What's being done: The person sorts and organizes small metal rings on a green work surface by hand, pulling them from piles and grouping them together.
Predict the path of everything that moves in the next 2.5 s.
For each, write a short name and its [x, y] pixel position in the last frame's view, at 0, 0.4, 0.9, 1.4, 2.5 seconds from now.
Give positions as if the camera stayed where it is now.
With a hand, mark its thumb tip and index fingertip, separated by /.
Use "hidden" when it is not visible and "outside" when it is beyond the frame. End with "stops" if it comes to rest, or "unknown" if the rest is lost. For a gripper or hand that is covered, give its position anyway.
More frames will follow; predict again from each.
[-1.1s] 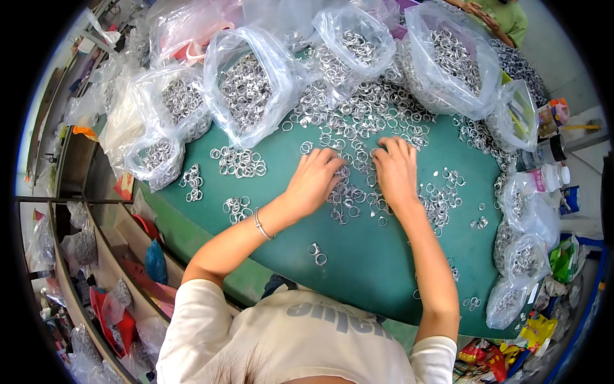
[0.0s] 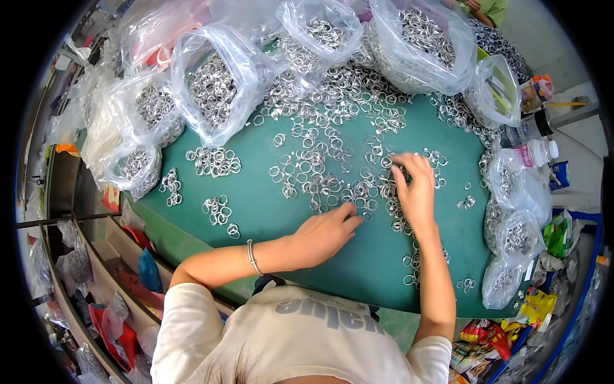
silver metal ring: hidden hidden [269, 197] [169, 193] hidden
left hand: [349, 235]/[359, 221] [343, 243]/[352, 229] [269, 205]/[275, 191] [176, 198]/[167, 188] [249, 175]/[201, 139]
right hand: [388, 173]/[391, 160] [399, 192]/[407, 171] [370, 235]/[377, 209] [370, 247]/[370, 232] [392, 224]/[424, 198]

